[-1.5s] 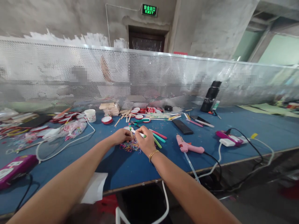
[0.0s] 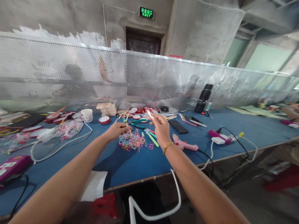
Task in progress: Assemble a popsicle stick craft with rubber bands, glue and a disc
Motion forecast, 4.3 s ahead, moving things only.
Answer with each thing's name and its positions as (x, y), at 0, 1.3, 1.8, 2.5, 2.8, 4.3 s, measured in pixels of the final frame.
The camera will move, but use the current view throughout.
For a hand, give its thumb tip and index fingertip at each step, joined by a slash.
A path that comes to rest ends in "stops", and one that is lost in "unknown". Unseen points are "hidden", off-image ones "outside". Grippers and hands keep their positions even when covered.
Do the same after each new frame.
white marker with green end: (150, 115) (145, 138) (147, 136) stops
decorated wooden popsicle stick: (127, 126) (130, 128) (130, 127) (135, 130) (138, 130) (137, 135)
pink hot glue gun: (182, 144) (182, 144) (179, 142) (181, 138) (177, 126) (157, 149)
left hand: (133, 128)/(132, 130) (133, 128)/(131, 131) (135, 126)/(134, 128) (138, 129)/(139, 131) (142, 132)/(142, 133) (136, 129)/(136, 129)
right hand: (154, 119)/(150, 115) (149, 135)/(151, 134) (188, 141)/(183, 140) (185, 141)/(183, 138) (168, 129)/(167, 129) (152, 153)/(149, 155)

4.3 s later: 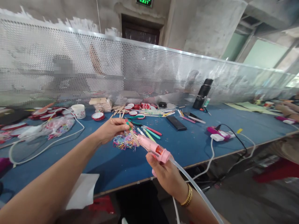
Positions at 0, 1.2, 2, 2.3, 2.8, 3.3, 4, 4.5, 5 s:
pink hot glue gun: (154, 149) hidden (154, 151) (154, 152) (155, 153) (155, 154) (159, 155) (153, 149) (153, 149)
left hand: (131, 127)/(131, 127) (131, 128)/(130, 129) (130, 126)/(129, 126) (130, 126)/(128, 126) (129, 125)/(128, 125) (128, 124)/(127, 124) (127, 122)/(126, 123) (129, 127)/(129, 126) (130, 127)/(129, 126)

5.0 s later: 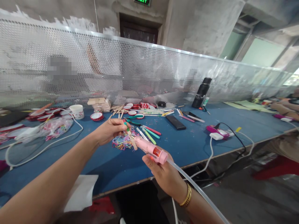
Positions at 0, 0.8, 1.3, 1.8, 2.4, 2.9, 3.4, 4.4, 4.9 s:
decorated wooden popsicle stick: (132, 137) (130, 137) (129, 134) (129, 131) (122, 124) (123, 126) (119, 121) (124, 122) (130, 115)
pink hot glue gun: (152, 149) (152, 152) (154, 154) (179, 139) (181, 135) (180, 138) hidden hidden hidden
left hand: (128, 128)/(128, 127) (127, 127)/(126, 126) (125, 124)/(125, 124) (125, 123)/(125, 122) (117, 117)/(118, 117) (120, 119)/(120, 118) (114, 115)/(115, 114) (120, 116)/(119, 112) (117, 125)/(118, 125)
right hand: (145, 156)/(144, 154) (146, 159)/(144, 155) (149, 161)/(146, 152) (173, 144)/(175, 143) (182, 142)/(181, 135) (187, 144)/(184, 128) (148, 119)/(152, 126) (120, 119)/(123, 120) (129, 109)/(130, 111)

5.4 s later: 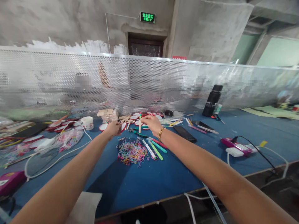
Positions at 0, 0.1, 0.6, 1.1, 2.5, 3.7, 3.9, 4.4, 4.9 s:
decorated wooden popsicle stick: (140, 124) (139, 124) (134, 124) (128, 127) (127, 129) (125, 127) (125, 127) (128, 127) (128, 129)
white disc with red rim: (122, 127) (122, 126) (131, 136) (129, 136) (128, 137) stops
left hand: (125, 126)/(124, 126) (124, 125)/(122, 126) (131, 132)/(128, 131) (129, 132)/(127, 131) (128, 133)/(124, 131) (126, 131)/(122, 131) (125, 131)/(121, 131) (129, 136)/(126, 128) (129, 138)/(126, 131)
right hand: (140, 120)/(140, 121) (140, 119)/(140, 121) (135, 123)/(136, 124) (130, 125)/(131, 126) (128, 127)/(129, 128) (123, 128)/(127, 128) (124, 132)/(127, 127) (128, 132)/(131, 127) (126, 135)/(132, 126)

